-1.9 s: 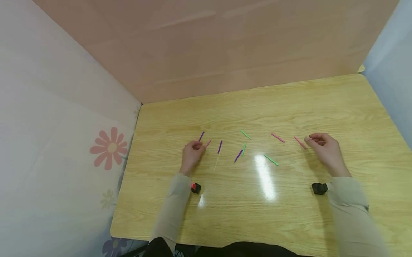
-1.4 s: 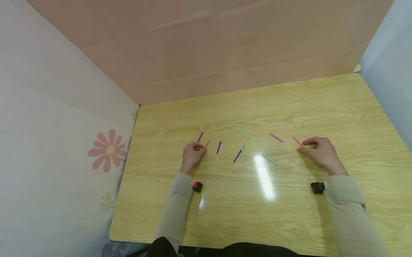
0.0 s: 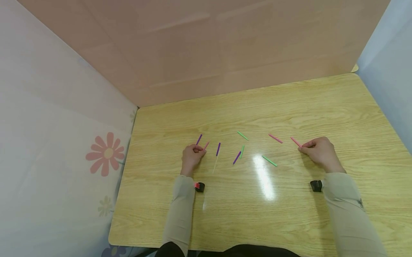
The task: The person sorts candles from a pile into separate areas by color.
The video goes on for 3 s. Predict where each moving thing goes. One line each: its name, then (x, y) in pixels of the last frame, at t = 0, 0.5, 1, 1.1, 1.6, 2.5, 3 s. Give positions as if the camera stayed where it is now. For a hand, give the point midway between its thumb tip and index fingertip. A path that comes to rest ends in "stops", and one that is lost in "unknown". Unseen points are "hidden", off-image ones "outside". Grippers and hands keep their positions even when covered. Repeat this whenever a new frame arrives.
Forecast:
pink candle: (296, 143) (296, 143) (298, 142) (298, 142) (298, 136) (283, 116) (273, 111)
right hand: (307, 150) (307, 150) (308, 149) (308, 148) (308, 142) (293, 120) (281, 112)

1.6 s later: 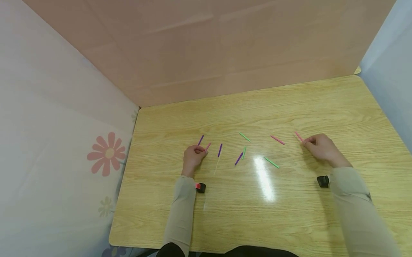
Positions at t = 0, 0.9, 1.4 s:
pink candle: (300, 138) (285, 118) (275, 112)
right hand: (310, 144) (295, 121) (283, 114)

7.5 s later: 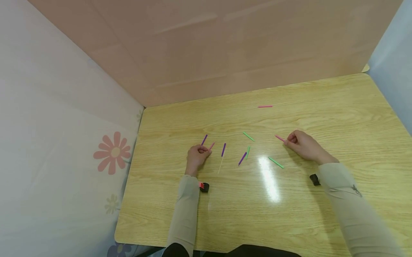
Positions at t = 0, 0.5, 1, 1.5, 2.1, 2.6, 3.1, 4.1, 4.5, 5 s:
pink candle: (281, 139) (281, 139) (281, 140) (281, 140) (280, 140) (280, 140) (281, 140) (282, 135) (282, 130) (279, 122)
right hand: (292, 142) (291, 143) (291, 144) (291, 145) (291, 145) (291, 145) (291, 145) (292, 140) (291, 133) (289, 126)

